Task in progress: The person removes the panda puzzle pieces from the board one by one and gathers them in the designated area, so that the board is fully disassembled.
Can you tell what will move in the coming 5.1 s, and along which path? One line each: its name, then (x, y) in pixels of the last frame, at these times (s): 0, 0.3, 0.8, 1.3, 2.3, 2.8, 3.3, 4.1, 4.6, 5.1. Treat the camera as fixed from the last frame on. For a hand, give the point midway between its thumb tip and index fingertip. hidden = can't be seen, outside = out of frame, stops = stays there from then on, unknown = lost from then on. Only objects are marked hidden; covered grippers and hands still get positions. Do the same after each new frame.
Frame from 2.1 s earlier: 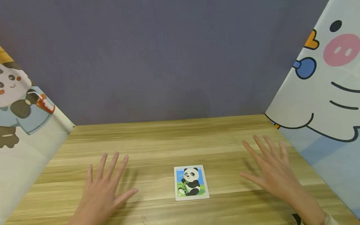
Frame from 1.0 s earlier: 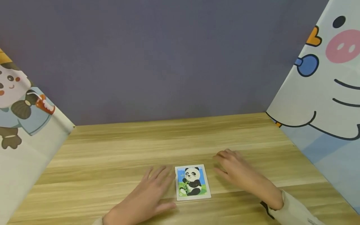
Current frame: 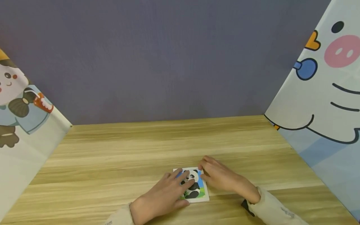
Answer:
puzzle piece with panda ear and blue corner: (197, 173) (197, 173) (197, 173) (198, 172) (212, 166) (233, 155) (243, 154) (245, 162) stops
left hand: (195, 194) (195, 195) (196, 196) (196, 196) (193, 196) (189, 196) stops
right hand: (201, 175) (201, 178) (199, 175) (201, 176) (216, 167) (237, 155) (246, 154) (248, 164) (244, 162) (220, 162)

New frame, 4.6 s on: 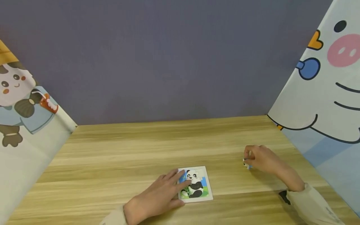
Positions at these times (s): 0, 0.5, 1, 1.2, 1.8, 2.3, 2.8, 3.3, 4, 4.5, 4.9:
puzzle piece with panda eyes: (192, 174) (192, 174) (192, 174) (192, 174) (191, 174) (192, 173) (195, 167) (217, 160) (231, 161) stops
right hand: (247, 163) (222, 162) (196, 171) (195, 173) (195, 175) (195, 178) (197, 168) (220, 159) (234, 161) (235, 164) (234, 159)

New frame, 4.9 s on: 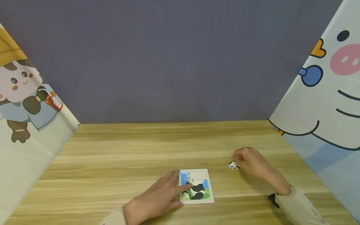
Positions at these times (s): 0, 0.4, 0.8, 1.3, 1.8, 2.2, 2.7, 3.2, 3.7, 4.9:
blue sky corner puzzle piece: (184, 177) (184, 177) (184, 177) (184, 177) (184, 177) (184, 177) (184, 175) (184, 175) (184, 176) (199, 161)
right hand: (236, 162) (236, 159) (232, 157) (216, 159) (204, 162) (191, 170) (187, 174) (188, 175) (186, 175) (201, 160)

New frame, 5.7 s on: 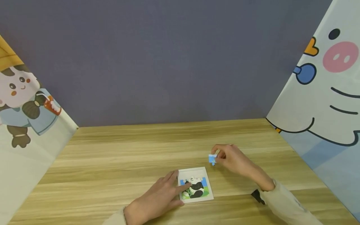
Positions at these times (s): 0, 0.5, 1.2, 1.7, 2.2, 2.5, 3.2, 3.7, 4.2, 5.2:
blue sky corner puzzle piece: (213, 159) (217, 163) (219, 164) stops
puzzle piece with panda shoulder and blue edge: (202, 182) (202, 182) (202, 182) (202, 182) (202, 182) (202, 182) (202, 182) (203, 181) (202, 180) (207, 176)
left hand: (189, 196) (189, 196) (189, 195) (189, 196) (189, 196) (189, 195) (195, 198) stops
right hand: (216, 159) (221, 163) (224, 164) (224, 165) (224, 159) (221, 159) (201, 181) (202, 184) (202, 182) (208, 174)

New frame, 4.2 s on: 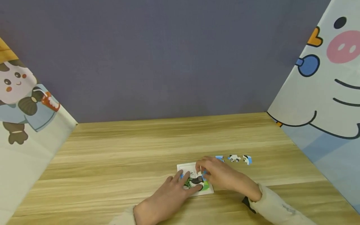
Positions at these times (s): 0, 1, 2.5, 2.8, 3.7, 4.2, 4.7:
puzzle piece with panda shoulder and blue edge: (202, 176) (206, 172) (226, 165) (234, 167) (251, 175) stops
left hand: (195, 193) (195, 195) (190, 195) (188, 197) (189, 193) stops
right hand: (202, 177) (208, 170) (229, 166) (236, 168) (253, 177) (253, 179) (252, 180)

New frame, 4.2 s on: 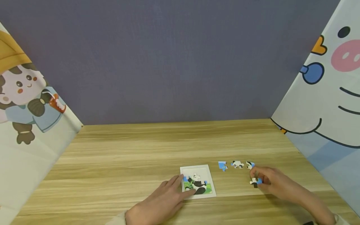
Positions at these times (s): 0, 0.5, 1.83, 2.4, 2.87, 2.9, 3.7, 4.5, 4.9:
right hand: (256, 185) (256, 187) (232, 170) (213, 169) (198, 172) (197, 172) (197, 180) (198, 181) (200, 179)

